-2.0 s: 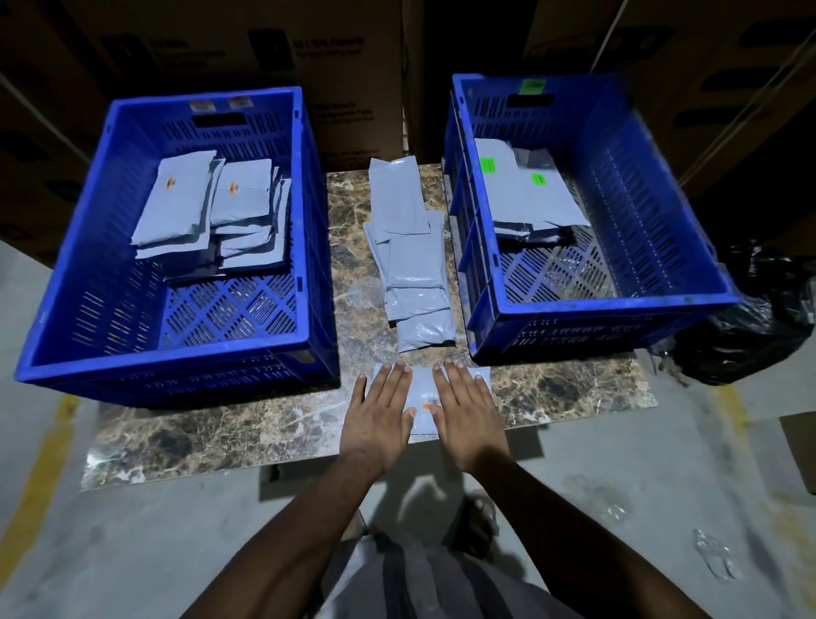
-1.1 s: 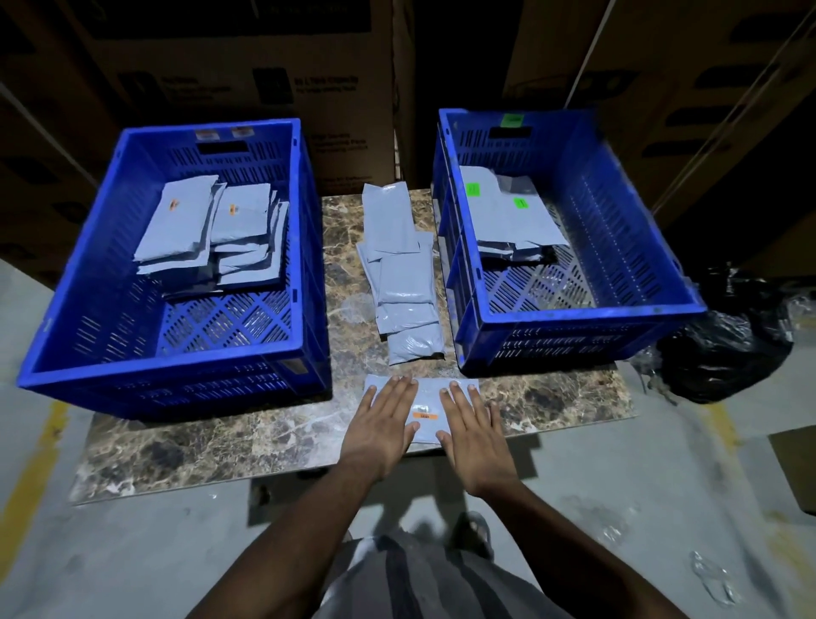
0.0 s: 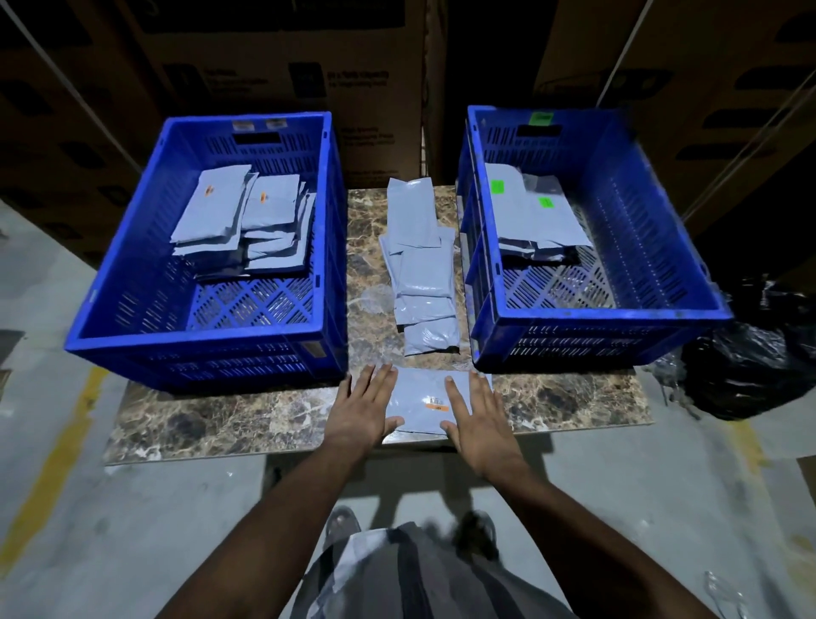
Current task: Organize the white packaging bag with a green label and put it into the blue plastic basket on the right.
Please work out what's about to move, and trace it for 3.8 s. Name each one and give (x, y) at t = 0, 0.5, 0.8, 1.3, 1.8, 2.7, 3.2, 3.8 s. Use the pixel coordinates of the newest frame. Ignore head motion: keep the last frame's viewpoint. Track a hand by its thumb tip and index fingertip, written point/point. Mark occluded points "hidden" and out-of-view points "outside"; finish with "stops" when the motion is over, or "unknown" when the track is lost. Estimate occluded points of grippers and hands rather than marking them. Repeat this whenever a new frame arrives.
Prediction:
white packaging bag with orange label: (431, 402) (436, 399) (434, 370) (447, 339) (307, 235) (205, 197) (209, 190) (209, 190)
left hand: (400, 416)/(390, 367) (400, 397)/(358, 362) (413, 368)/(420, 374) (419, 342)/(426, 335) (250, 255)/(238, 240) (149, 230)/(136, 200) (160, 225)/(149, 198) (317, 241)/(318, 214)
right hand: (443, 419)/(452, 375) (443, 423)/(468, 385) (452, 373)/(443, 362) (472, 357)/(475, 321) (320, 257)/(327, 204) (199, 181)/(228, 159) (219, 159)/(225, 141) (398, 276)/(428, 266)

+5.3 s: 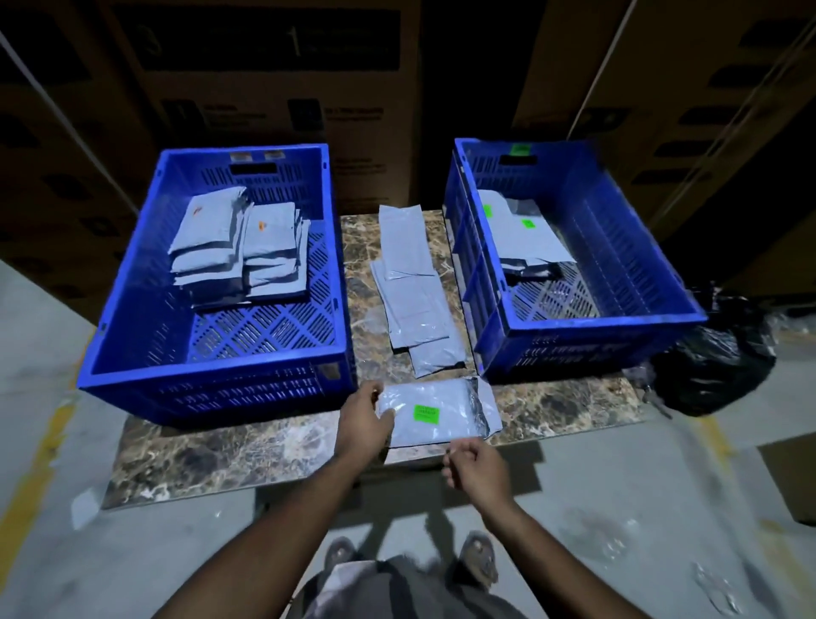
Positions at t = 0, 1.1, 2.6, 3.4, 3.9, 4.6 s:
white packaging bag with green label: (437, 411) (438, 414) (442, 411) (421, 348) (484, 275) (535, 212)
left hand: (389, 413)/(383, 390) (411, 421)/(404, 388) (412, 425)/(396, 411) (381, 334)/(395, 326) (445, 263)/(452, 254) (496, 237)/(488, 213)
right hand: (456, 454)/(449, 454) (453, 418)/(463, 384) (469, 443)/(472, 432) (451, 350)/(461, 309) (502, 310)/(515, 271) (552, 219)/(557, 204)

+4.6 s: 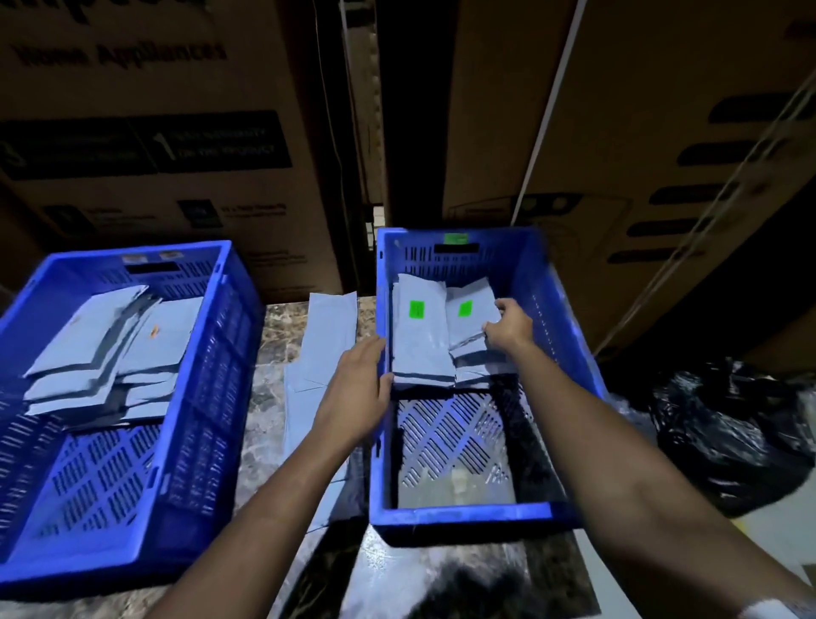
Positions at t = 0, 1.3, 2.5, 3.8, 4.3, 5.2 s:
white packaging bag with green label: hidden (308, 436) (282, 578) (324, 600) (329, 601) (323, 595)
left hand: (386, 371)/(382, 337) (136, 527)/(157, 484) outside/(209, 593) outside/(289, 562) outside/(253, 560) outside/(235, 593)
right hand: (487, 323)/(497, 302) (300, 474)/(325, 457) outside outside/(340, 565) outside/(415, 571) outside/(410, 608)

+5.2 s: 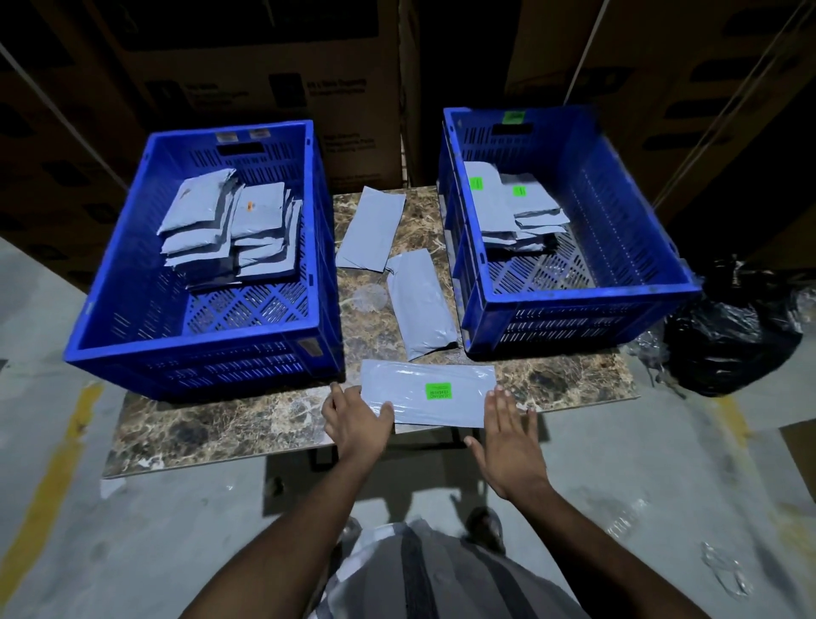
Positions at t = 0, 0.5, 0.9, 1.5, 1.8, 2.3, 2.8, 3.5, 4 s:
white packaging bag with green label: (427, 393) (422, 368) (399, 355) (542, 201) (543, 192) (523, 205) stops
white packaging bag with green label: (421, 303) (421, 303) (421, 303) (421, 303) (421, 303) (421, 303) (421, 303) (419, 295) (417, 372)
left hand: (386, 405)/(359, 392) (402, 327)/(387, 299) (378, 279)/(369, 284) (473, 201)/(468, 184) (481, 204)/(474, 172) (477, 201)/(474, 167) (458, 225)/(457, 199) (350, 329)/(365, 305) (381, 380)/(376, 377)
right hand: (472, 429)/(497, 397) (454, 378)/(468, 335) (434, 331)/(425, 323) (563, 206)/(576, 186) (564, 179)/(568, 168) (542, 186)/(548, 179) (521, 184)/(522, 166) (402, 347)/(423, 309) (469, 385)/(462, 365)

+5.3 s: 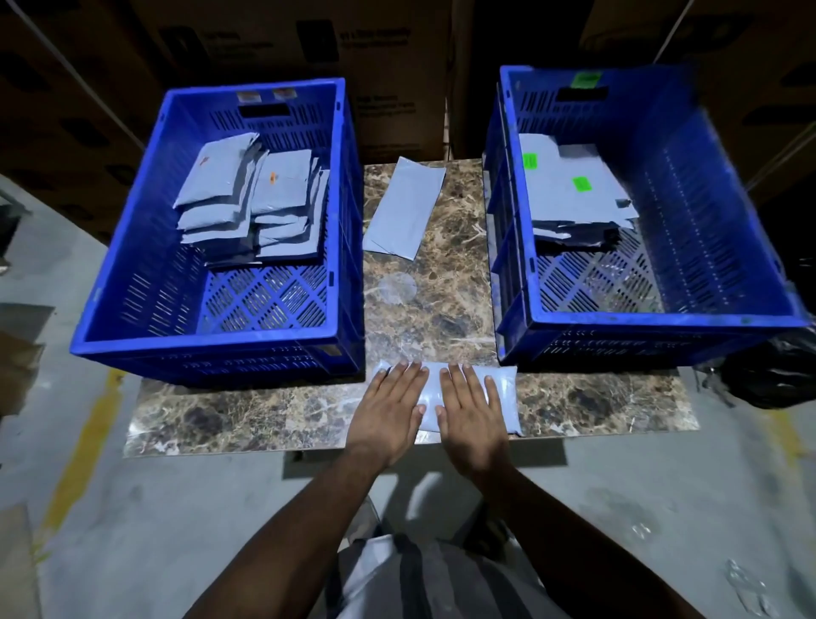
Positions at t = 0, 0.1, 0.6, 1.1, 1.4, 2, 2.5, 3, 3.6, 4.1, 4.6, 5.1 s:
white packaging bag with green label: (444, 398) (443, 398) (444, 395) (440, 395) (441, 397) (439, 394) (448, 403) (450, 327) (633, 187) (587, 182) (591, 178) (597, 180)
left hand: (419, 405)/(419, 372) (420, 406)/(419, 369) (421, 407)/(415, 364) (438, 405)/(440, 369) (431, 419)/(420, 371) (414, 419)/(383, 377) (405, 423)/(400, 441) (424, 340)/(434, 325) (542, 205)/(531, 181) (547, 194)/(527, 151) (539, 193)/(526, 166) (380, 264)/(376, 243)
right hand: (442, 406)/(449, 376) (442, 406)/(449, 374) (477, 408)/(494, 372) (474, 416)/(480, 381) (481, 425)/(495, 380) (487, 409)/(479, 377) (449, 413)/(470, 392) (452, 382)/(484, 319) (641, 227)/(672, 172) (599, 188)/(624, 161) (616, 162)/(627, 144) (465, 217)/(468, 208)

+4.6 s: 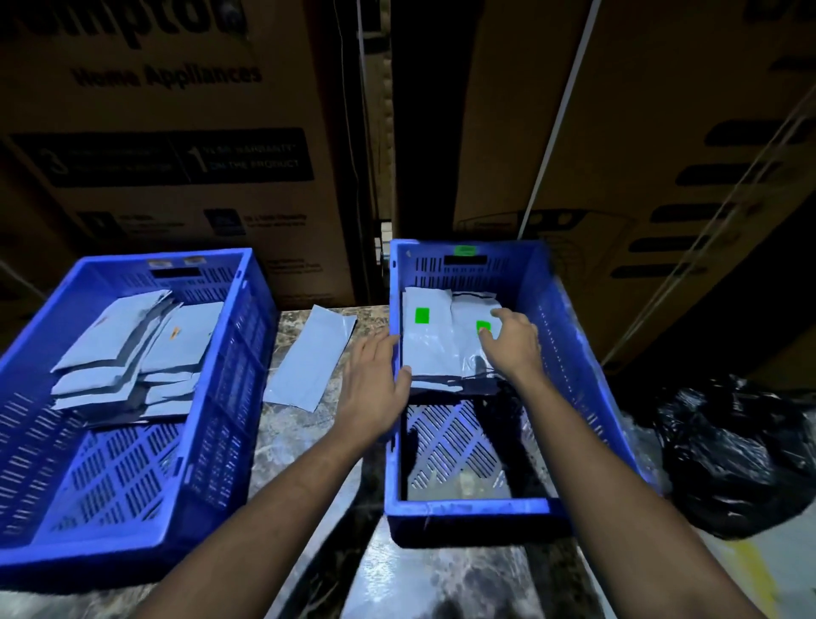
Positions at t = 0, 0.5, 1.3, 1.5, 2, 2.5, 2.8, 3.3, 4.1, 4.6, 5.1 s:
white packaging bag with green label: (310, 357) (310, 357) (309, 348) (301, 352) (292, 506) (338, 596) stops
left hand: (403, 366)/(394, 337) (226, 453)/(233, 424) (204, 446)/(216, 406) (205, 447)/(216, 407) (250, 615)/(258, 601) outside/(273, 595) outside/(288, 575) outside/(290, 564) outside/(278, 579) outside/(276, 566) outside/(276, 555)
right hand: (484, 328)/(495, 311) (319, 399)/(325, 388) (299, 400)/(299, 388) (311, 413)/(300, 403) (288, 526)/(324, 533) (389, 609)/(420, 594) (376, 618)/(371, 592) outside/(342, 565) outside/(348, 611) outside/(372, 585) outside/(385, 559)

